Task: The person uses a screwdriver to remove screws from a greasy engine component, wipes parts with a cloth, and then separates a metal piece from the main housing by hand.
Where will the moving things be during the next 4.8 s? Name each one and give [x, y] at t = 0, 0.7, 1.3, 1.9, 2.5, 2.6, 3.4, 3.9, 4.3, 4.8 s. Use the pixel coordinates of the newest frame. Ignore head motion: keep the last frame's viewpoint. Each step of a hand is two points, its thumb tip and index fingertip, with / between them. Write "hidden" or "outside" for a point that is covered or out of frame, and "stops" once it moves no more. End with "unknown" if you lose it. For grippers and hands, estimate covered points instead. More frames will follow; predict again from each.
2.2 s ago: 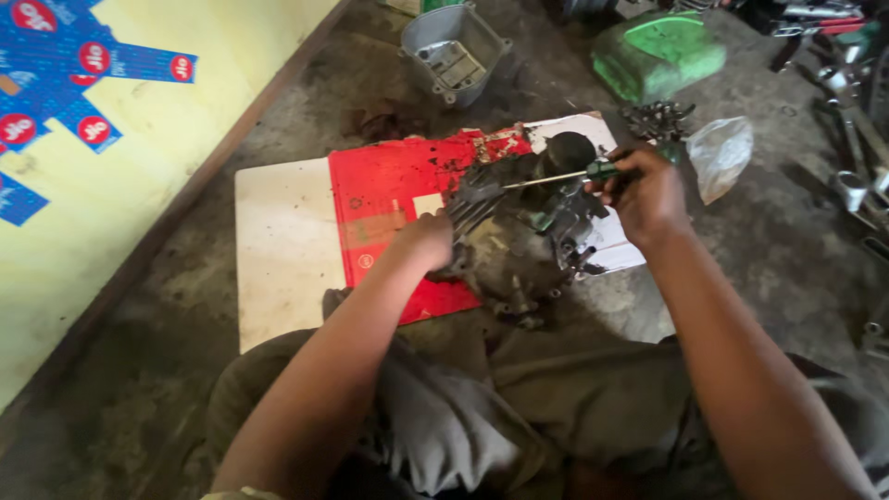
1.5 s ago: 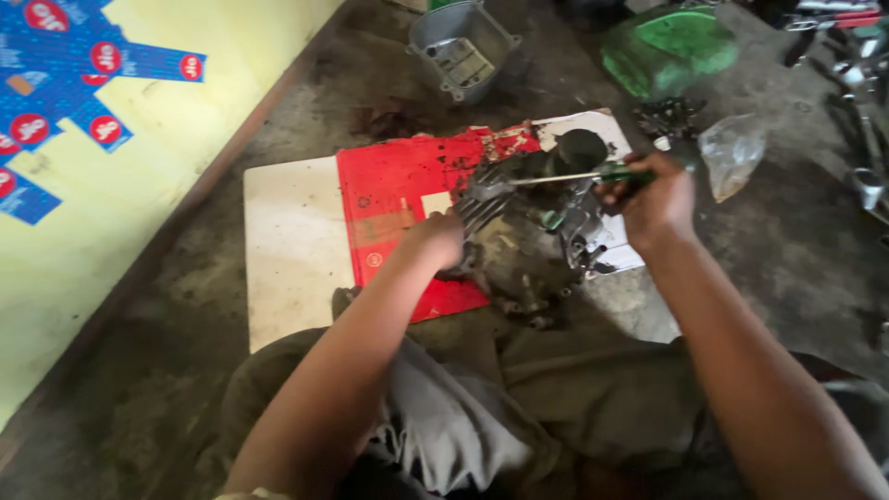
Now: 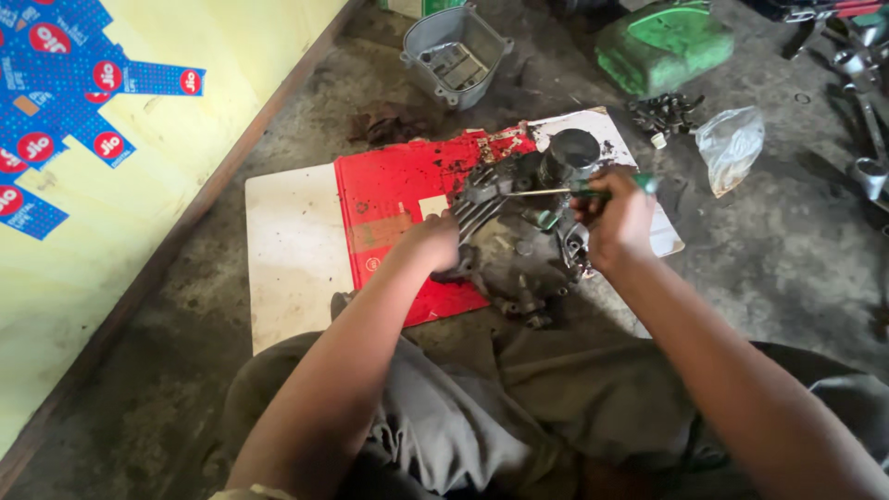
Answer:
long green-handled screwdriver: [581, 190] [584, 177] [459, 294] [471, 272] [460, 288] [472, 261] [571, 141] [573, 136] [588, 118] [581, 119]
greasy finned engine casing: [520, 233] [519, 233] [512, 226] [514, 223] [518, 222] [524, 214] [515, 234] [511, 229] [529, 227] [531, 226]
left hand: [446, 248]/[442, 219] [451, 235]/[446, 207] [438, 237]/[434, 229] [439, 224]/[440, 219] [450, 245]/[442, 217] [460, 248]/[450, 207] [472, 249]/[462, 202] [471, 250]/[462, 210] [525, 182]/[514, 137] [564, 151]/[568, 122]
right hand: [600, 182]/[601, 185] [606, 169]/[607, 167] [465, 319]/[458, 277] [471, 292]/[467, 253] [470, 305]/[464, 268] [476, 281]/[477, 245] [563, 145]/[581, 131] [565, 136]/[585, 135] [574, 111]/[597, 114] [559, 112]/[588, 107]

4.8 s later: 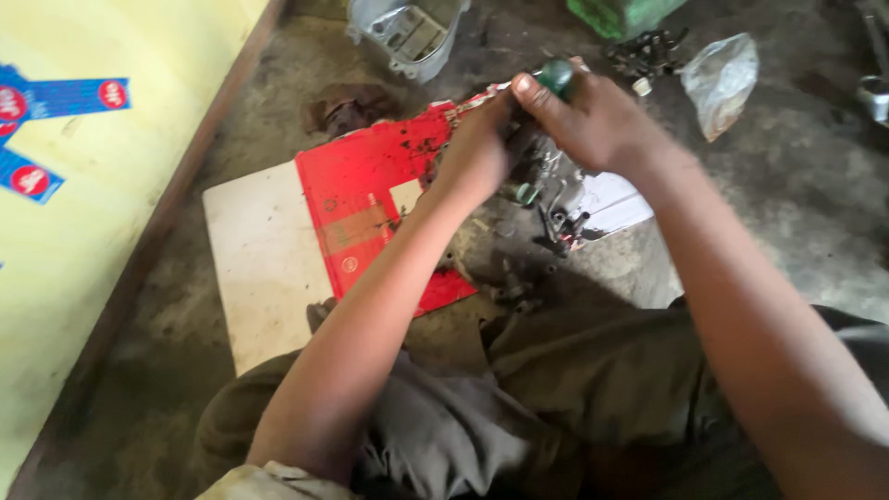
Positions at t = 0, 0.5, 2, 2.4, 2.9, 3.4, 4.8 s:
long green-handled screwdriver: [545, 90] [548, 130] [553, 70] [478, 132] [511, 108] [564, 68] [604, 100]
left hand: [532, 127]/[533, 95] [550, 148]/[543, 135] [460, 187]/[438, 137] [460, 191]/[420, 141] [477, 199]/[431, 177] [478, 198]/[424, 175] [471, 198]/[433, 184]
right hand: [517, 87]/[551, 77] [557, 74]/[534, 34] [537, 73]/[568, 39] [480, 141]/[491, 117] [498, 109]/[520, 90] [554, 55]/[579, 20] [585, 111]/[610, 92]

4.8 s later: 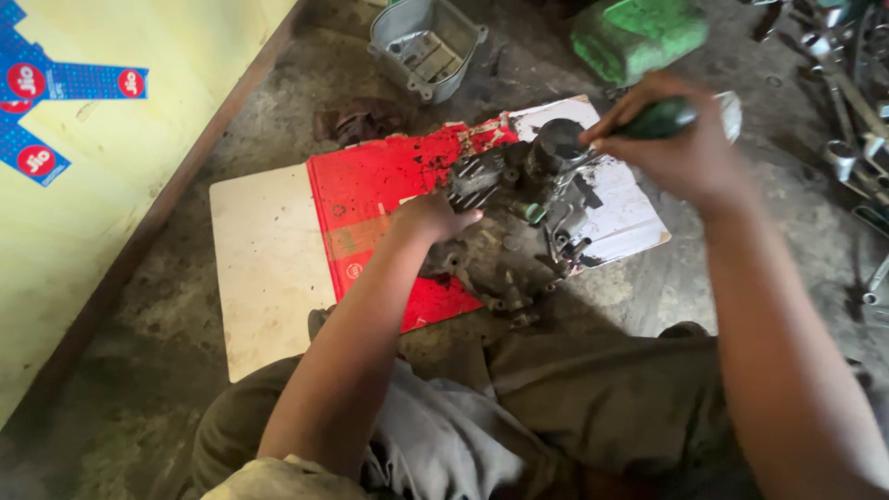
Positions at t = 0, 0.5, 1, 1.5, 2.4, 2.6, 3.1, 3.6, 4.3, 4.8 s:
long green-handled screwdriver: [625, 132] [631, 131] [645, 124] [695, 124] [665, 138] [654, 137] [652, 148] [658, 153] [598, 146] [622, 155]
left hand: [480, 216]/[441, 201] [477, 221]/[450, 219] [473, 225]/[448, 219] [473, 227]/[456, 217] [451, 223]/[443, 215] [451, 227]/[441, 215] [447, 231]/[442, 221] [465, 223]/[442, 218] stops
right hand: [606, 141]/[631, 125] [605, 139]/[623, 130] [634, 123]/[668, 112] [696, 99]/[724, 80] [685, 114]/[708, 95] [668, 112]/[694, 95] [670, 119]/[683, 109] [678, 110]/[684, 109] [572, 160]/[590, 140] [639, 116]/[658, 115]

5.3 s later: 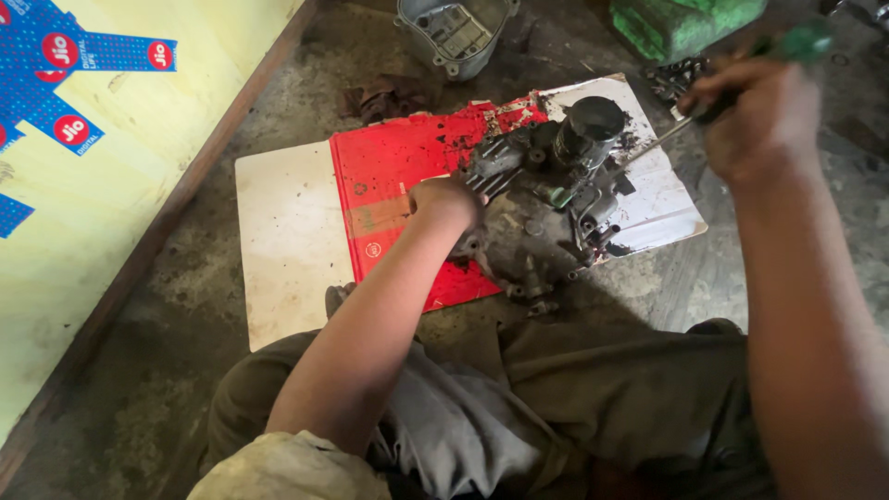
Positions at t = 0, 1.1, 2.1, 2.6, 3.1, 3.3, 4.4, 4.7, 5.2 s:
long green-handled screwdriver: [699, 114] [637, 118] [611, 132] [623, 237] [621, 212] [615, 215] [643, 234] [655, 234] [650, 233]
right hand: [722, 73]/[739, 51] [614, 130]/[620, 126] [578, 148]/[597, 136] [603, 241]/[604, 236] [630, 203]/[620, 203] [587, 222]/[594, 203] [649, 246]/[652, 222] [671, 245]/[668, 228] [651, 244]/[651, 226]

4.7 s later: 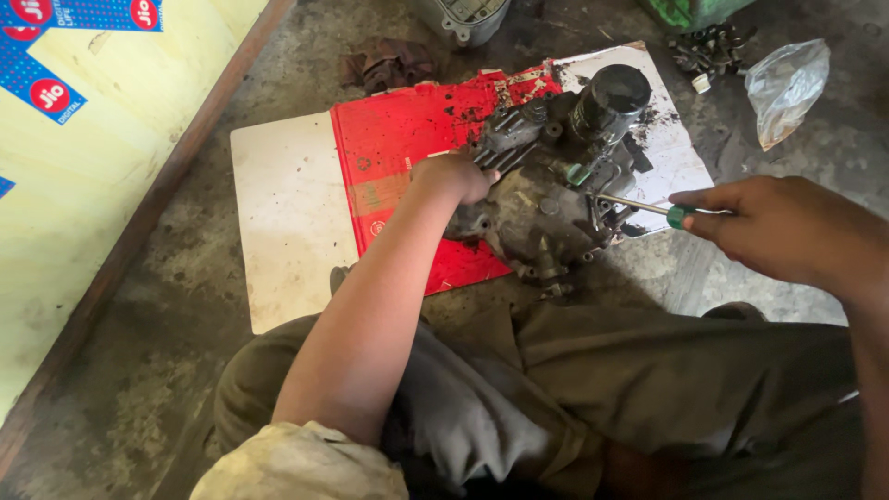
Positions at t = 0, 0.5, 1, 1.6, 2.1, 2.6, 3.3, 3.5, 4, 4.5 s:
long green-handled screwdriver: [675, 215] [672, 214] [652, 224] [686, 221] [676, 216] [682, 210] [634, 251] [640, 255] [650, 246] [755, 216]
left hand: [499, 173]/[470, 165] [497, 174]/[466, 160] [498, 176]/[471, 159] [498, 177]/[465, 156] [497, 177]/[468, 157] [498, 174]/[466, 151] [498, 172]/[464, 152] [502, 170]/[464, 156] [506, 164]/[459, 157] [513, 182]/[501, 158]
right hand: [693, 227]/[689, 209] [672, 226]/[671, 207] [666, 241]/[656, 219] [697, 226]/[686, 217] [672, 220]/[663, 211] [684, 212]/[672, 204] [631, 260]/[632, 262] [635, 263]/[629, 255] [637, 259]/[650, 245] [717, 234]/[741, 198]

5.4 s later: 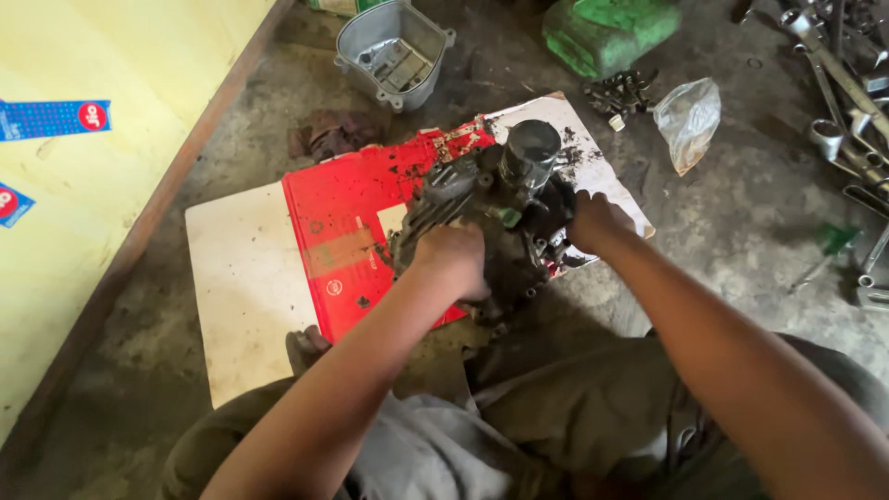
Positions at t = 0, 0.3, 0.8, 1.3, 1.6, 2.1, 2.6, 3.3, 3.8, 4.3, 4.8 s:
greasy finned engine casing: [486, 228] [476, 240] [478, 242] [478, 240] [508, 247] [502, 238] [494, 246] [499, 241] [493, 242] [498, 244] [487, 258]
short green-handled blade tool: [565, 199] [608, 158] [498, 169] [484, 225] [513, 215] [522, 218] [517, 221] [519, 219] [510, 224] [521, 222] [501, 178]
left hand: [482, 291]/[464, 248] [471, 289]/[455, 256] [426, 264]/[410, 240] [425, 255]/[415, 232] [461, 282]/[434, 255] [480, 285]/[454, 279] [499, 271]/[476, 279] [509, 277]/[493, 263] [525, 291]/[503, 267] [524, 297]/[507, 273] [451, 175]/[395, 119]
right hand: [572, 230]/[584, 201] [605, 157]/[620, 145] [509, 169]/[516, 149] [488, 264]/[503, 219] [518, 230]/[530, 203] [517, 228]/[530, 212] [517, 225]/[527, 209] [512, 228]/[521, 209] [511, 232]/[516, 210] [523, 232]/[528, 209] [507, 191]/[514, 161]

